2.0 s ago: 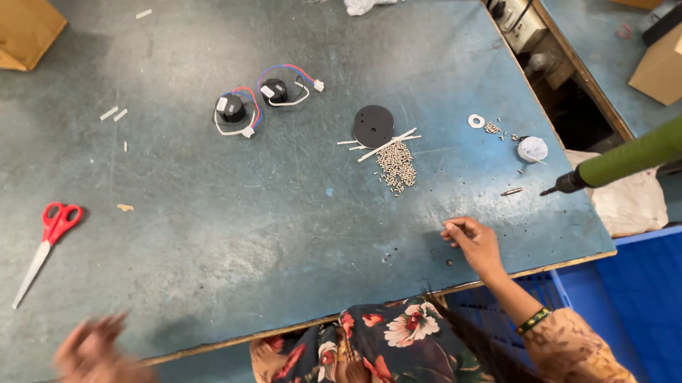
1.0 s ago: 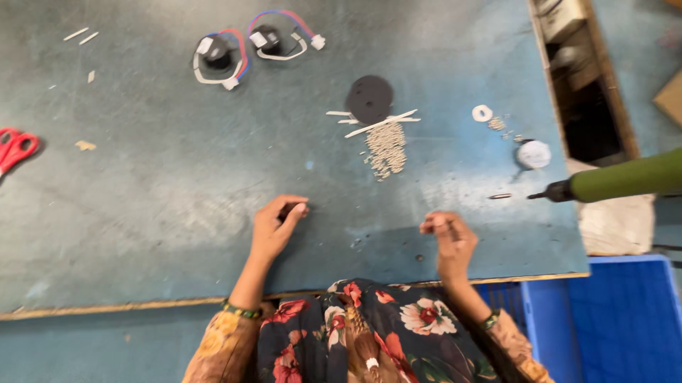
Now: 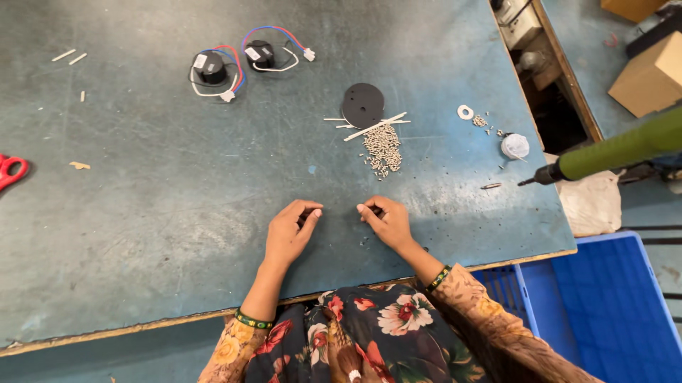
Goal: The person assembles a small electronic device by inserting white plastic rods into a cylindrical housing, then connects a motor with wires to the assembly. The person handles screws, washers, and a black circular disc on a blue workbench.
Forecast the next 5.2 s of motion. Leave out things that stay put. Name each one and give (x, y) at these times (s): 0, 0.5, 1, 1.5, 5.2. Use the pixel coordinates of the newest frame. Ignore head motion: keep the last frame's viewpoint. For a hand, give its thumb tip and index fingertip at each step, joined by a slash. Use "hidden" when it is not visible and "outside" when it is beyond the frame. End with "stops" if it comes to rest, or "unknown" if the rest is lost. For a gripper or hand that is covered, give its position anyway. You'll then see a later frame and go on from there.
left hand: (318, 211)/(317, 207) (313, 214)/(313, 208) (306, 217)/(306, 213) (304, 220)/(304, 216) outside
right hand: (360, 207)/(364, 211) (354, 209)/(358, 211) (348, 216)/(352, 216) (344, 219)/(349, 220) (337, 222)/(342, 221)

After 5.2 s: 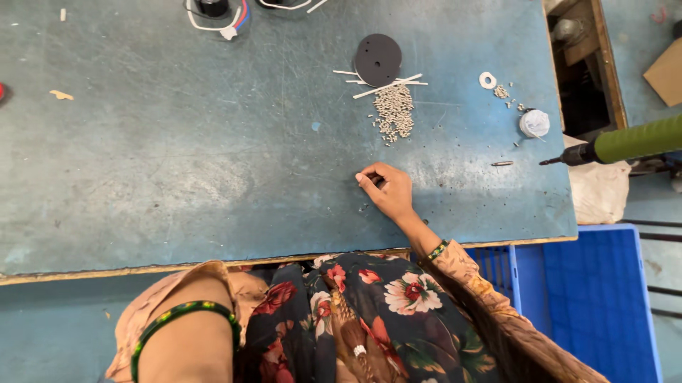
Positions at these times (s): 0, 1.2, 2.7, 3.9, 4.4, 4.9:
black cylindrical housing with wires: hidden outside (288, 149) stops
white plastic sleeve rod: (387, 86) hidden (388, 88) (458, 81) (411, 104) (396, 101)
white plastic sleeve rod: hidden hidden (393, 93) (450, 90) (397, 119) (381, 116)
left hand: outside (260, 181)/(231, 152) (253, 215)/(244, 199) (255, 195)/(250, 173) (278, 180)/(277, 163) (311, 147)/(316, 131)
right hand: (359, 175)/(363, 176) outside (414, 88)/(412, 78) (407, 117)/(406, 107) (355, 149)/(353, 138) (352, 145)/(346, 135)

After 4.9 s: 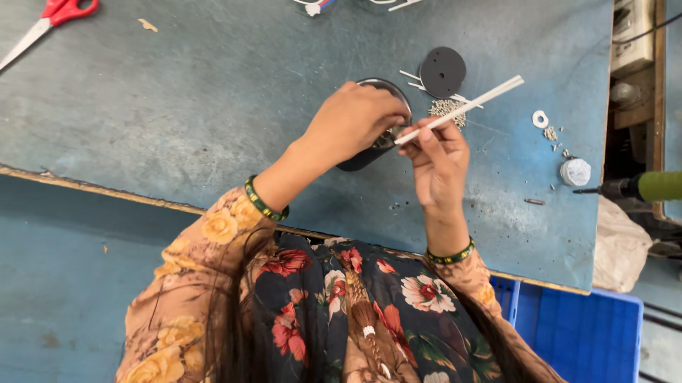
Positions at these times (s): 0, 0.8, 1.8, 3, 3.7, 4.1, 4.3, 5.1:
white plastic sleeve rod: (459, 110) (514, 82) (552, 55) (556, 56) (531, 62) (486, 56) (485, 57) (453, 29)
white plastic sleeve rod: (461, 113) (516, 85) (554, 59) (559, 59) (532, 64) (489, 57) (488, 57) (496, 57)
left hand: (400, 123)/(407, 111) (426, 111)/(416, 104) (412, 104)/(412, 92) (417, 107)/(420, 94) (419, 113)/(426, 96) (423, 97)/(435, 65) (426, 96)/(435, 66) (416, 88)/(410, 80)
right hand: (430, 131)/(426, 122) (470, 103)/(469, 98) (481, 74)/(486, 65) (479, 80)/(484, 75) (463, 81)/(476, 76) (434, 82)/(441, 79) (432, 80)/(438, 74) (433, 78)/(440, 74)

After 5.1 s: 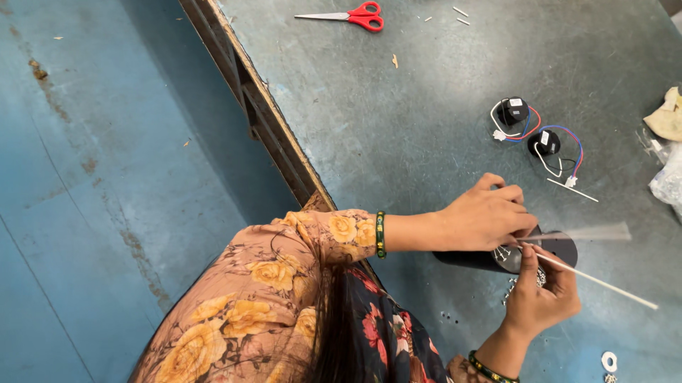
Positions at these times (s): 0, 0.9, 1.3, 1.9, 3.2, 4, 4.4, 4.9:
white plastic sleeve rod: (575, 233) (567, 247) (547, 252) (526, 270) (508, 214) (504, 227) (514, 218) (512, 222)
white plastic sleeve rod: (591, 278) (509, 322) (503, 318) (488, 312) (484, 307) (487, 307) (493, 308) (495, 308)
left hand: (513, 245)/(514, 237) (486, 242)/(502, 236) (475, 246)/(489, 223) (499, 245)/(505, 247) (500, 234)/(500, 223) (496, 234)/(491, 219) (505, 222)/(514, 225) (508, 235)/(500, 218)
right hand: (529, 249)/(536, 251) (476, 314)/(477, 310) (468, 310)/(469, 308) (457, 304)/(460, 301) (457, 301)/(460, 299) (458, 301)/(461, 299) (462, 301)/(465, 300) (465, 301)/(467, 300)

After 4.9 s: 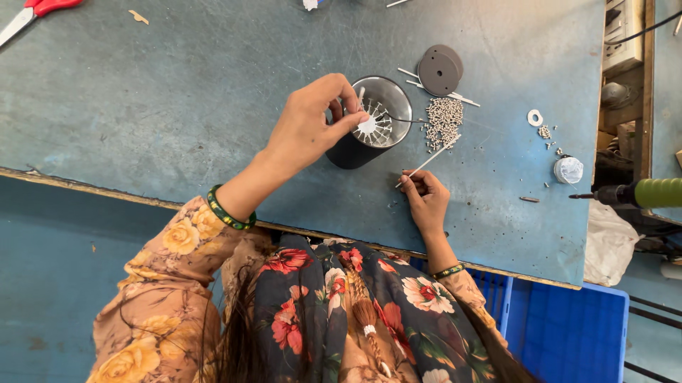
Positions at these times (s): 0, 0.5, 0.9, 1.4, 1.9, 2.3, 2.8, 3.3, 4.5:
white plastic sleeve rod: (360, 100) (353, 94) (361, 101) (382, 121) (400, 137) (420, 132) (395, 113) (390, 110) (340, 140)
white plastic sleeve rod: (428, 161) (430, 158) (430, 158) (427, 154) (403, 108) (448, 87) (445, 65) (450, 53) (449, 131)
left hand: (366, 115)/(347, 106) (353, 97)/(366, 96) (377, 113)/(351, 102) (354, 120)/(363, 113) (343, 132)/(350, 125) (375, 131)/(377, 122) (378, 120)/(366, 107) (377, 119)/(366, 113) (389, 122)/(389, 107)
right hand: (404, 177)/(405, 173) (405, 175)/(407, 172) (404, 175)/(406, 172) (394, 171)/(395, 167) (378, 145)/(389, 132) (403, 130)/(408, 126) (403, 105)/(408, 108) (409, 98)/(412, 102) (429, 128)/(423, 125)

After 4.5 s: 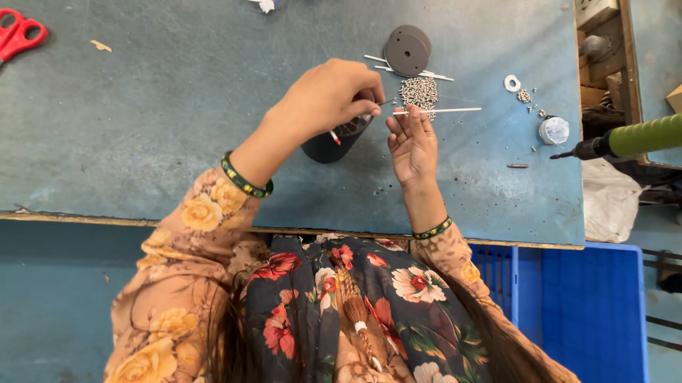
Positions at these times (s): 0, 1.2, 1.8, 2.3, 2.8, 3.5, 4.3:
white plastic sleeve rod: (437, 111) (486, 86) (488, 86) (464, 65) (472, 55) (468, 56) (399, 64)
left hand: (375, 111)/(373, 97) (373, 97)/(378, 92) (370, 96)/(373, 91) (368, 86)/(368, 74) (358, 85)/(360, 80) (361, 81)/(355, 75) (359, 68)/(353, 59)
right hand: (417, 111)/(411, 109) (448, 91)/(440, 88) (432, 88)/(429, 91) (398, 71)/(404, 68) (406, 67)/(412, 64) (398, 68)/(403, 66) (359, 77)/(366, 71)

